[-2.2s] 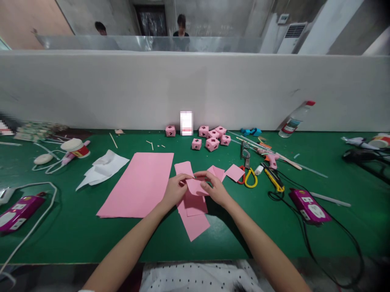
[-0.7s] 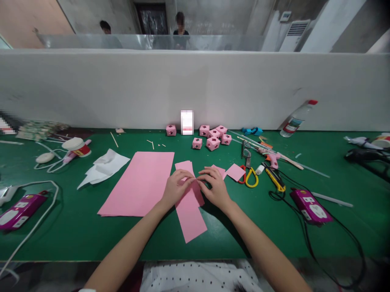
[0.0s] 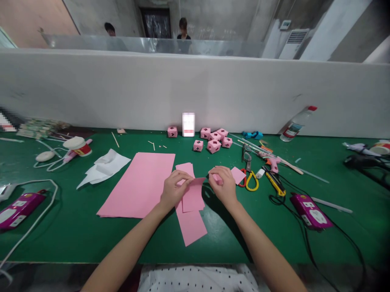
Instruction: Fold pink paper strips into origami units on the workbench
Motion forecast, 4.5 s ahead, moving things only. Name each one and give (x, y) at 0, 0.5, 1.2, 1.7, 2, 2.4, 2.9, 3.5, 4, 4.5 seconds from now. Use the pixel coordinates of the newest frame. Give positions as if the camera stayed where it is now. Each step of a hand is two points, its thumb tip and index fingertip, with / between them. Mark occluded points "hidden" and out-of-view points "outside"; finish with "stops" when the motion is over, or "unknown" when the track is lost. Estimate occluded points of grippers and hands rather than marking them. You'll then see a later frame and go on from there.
pink paper strip: (193, 195) (194, 197) (202, 197) (206, 202) (207, 195) (203, 191) (199, 193) (197, 192) (187, 205) (187, 195)
left hand: (192, 180)/(193, 181) (195, 183)/(196, 184) (194, 181)/(194, 184) (191, 185)/(194, 186) (187, 182)/(190, 183) (196, 183)/(196, 188) (189, 172)/(193, 177) (193, 177)/(194, 182) (198, 189)/(193, 197) (190, 180)/(189, 172)
right hand: (211, 175)/(209, 175) (203, 182)/(201, 182) (205, 179)/(203, 181) (201, 183)/(200, 185) (209, 177)/(207, 179) (213, 173)/(212, 176) (205, 179)/(203, 180) (205, 179)/(202, 178) (202, 178)/(202, 171) (200, 181)/(201, 181)

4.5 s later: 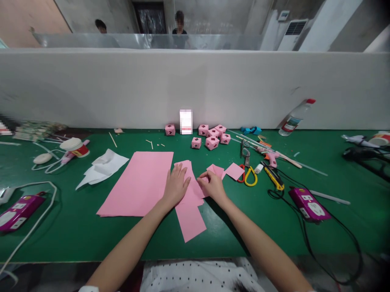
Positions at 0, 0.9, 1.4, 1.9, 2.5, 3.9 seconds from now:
pink paper strip: (186, 192) (183, 191) (181, 189) (182, 188) stops
small pink paper piece folded into a triangle: hidden (202, 190) (203, 182) (204, 183) (200, 172) (201, 181)
right hand: (199, 178)/(200, 178) (206, 179)/(204, 176) (207, 174)/(209, 167) (210, 182)/(208, 172) (206, 175)/(207, 162) (197, 179)/(198, 182)

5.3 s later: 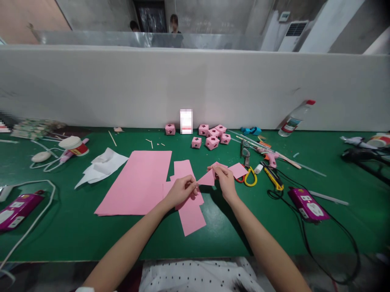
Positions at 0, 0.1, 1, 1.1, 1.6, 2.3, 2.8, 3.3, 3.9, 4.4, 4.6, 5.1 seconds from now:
small pink paper piece folded into a triangle: (208, 178) (208, 179) (228, 155) (235, 155) (223, 172) (218, 172) (196, 176) (199, 172) (199, 173) (201, 170) (202, 168) (202, 166)
folded pink paper triangle: (219, 167) (219, 167) (219, 167) (219, 167) (219, 167) (214, 170) (190, 174) (188, 170) (190, 174) (192, 171) (193, 169) (194, 166)
left hand: (199, 183)/(196, 188) (199, 183)/(196, 188) (194, 178)/(194, 182) (192, 177)/(194, 179) (199, 192)/(196, 173) (193, 179)/(193, 172) (193, 174)/(191, 179) (191, 174)/(191, 176) (196, 180)/(194, 183) (194, 177)/(192, 182) (193, 175)/(195, 180) (188, 173)/(192, 176)
right hand: (214, 165)/(208, 169) (217, 165)/(210, 168) (235, 158)/(235, 158) (244, 157)/(244, 156) (224, 165)/(222, 167) (215, 170)/(215, 171) (197, 179)/(197, 171) (196, 178)/(197, 179) (197, 178)/(196, 180) (201, 174)/(200, 178) (205, 170)/(202, 176) (210, 167)/(206, 173)

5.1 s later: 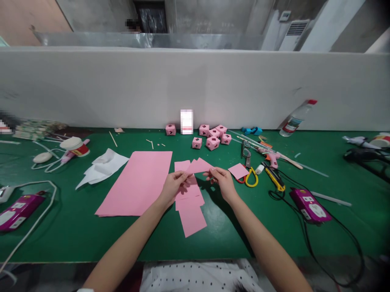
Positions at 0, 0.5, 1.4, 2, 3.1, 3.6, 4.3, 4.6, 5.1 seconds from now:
pink paper strip: (183, 187) (183, 187) (183, 187) (182, 186) (187, 176) (186, 169) (190, 189) (189, 191) (193, 184)
folded pink paper triangle: (194, 167) (197, 166) (197, 167) (209, 166) stops
left hand: (189, 173)/(192, 176) (191, 174)/(196, 176) (188, 173)/(192, 175) (196, 194)/(189, 171) (188, 177)/(181, 161) (181, 168)/(179, 163) (193, 176)/(193, 181) (193, 180)/(190, 177) (191, 175)/(190, 168)
right hand: (210, 168)/(207, 173) (211, 168)/(210, 161) (207, 170)/(205, 165) (215, 170)/(216, 166) (204, 172)/(204, 172) (198, 178)/(201, 170) (200, 176)/(197, 179) (194, 187)/(192, 176) (198, 179)/(198, 174)

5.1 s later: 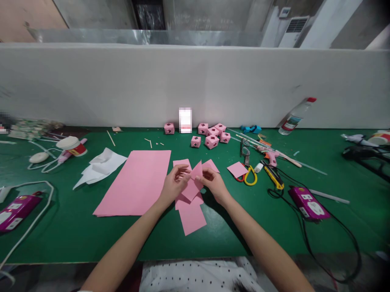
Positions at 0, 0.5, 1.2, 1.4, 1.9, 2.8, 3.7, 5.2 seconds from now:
left hand: (190, 174)/(188, 167) (192, 178)/(194, 171) (193, 179)/(195, 172) (192, 179)/(195, 173) (192, 179)/(195, 174) (191, 179)/(193, 175) stops
right hand: (196, 178)/(196, 173) (195, 179)/(196, 176) (202, 172)/(201, 174) (202, 172)/(200, 173) (206, 169)/(202, 170) (203, 175)/(203, 172) stops

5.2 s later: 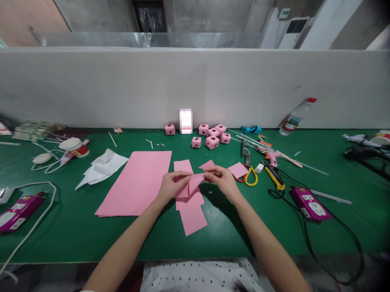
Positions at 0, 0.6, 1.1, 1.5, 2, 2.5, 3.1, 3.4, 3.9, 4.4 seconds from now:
right hand: (205, 174)/(204, 172) (206, 174)/(205, 172) (206, 177)/(205, 176) (205, 178)/(202, 177) (200, 180)/(196, 178) (198, 182)/(195, 180) (198, 182)/(195, 181) (197, 183)/(194, 181) (198, 181)/(196, 179) (199, 180)/(198, 176)

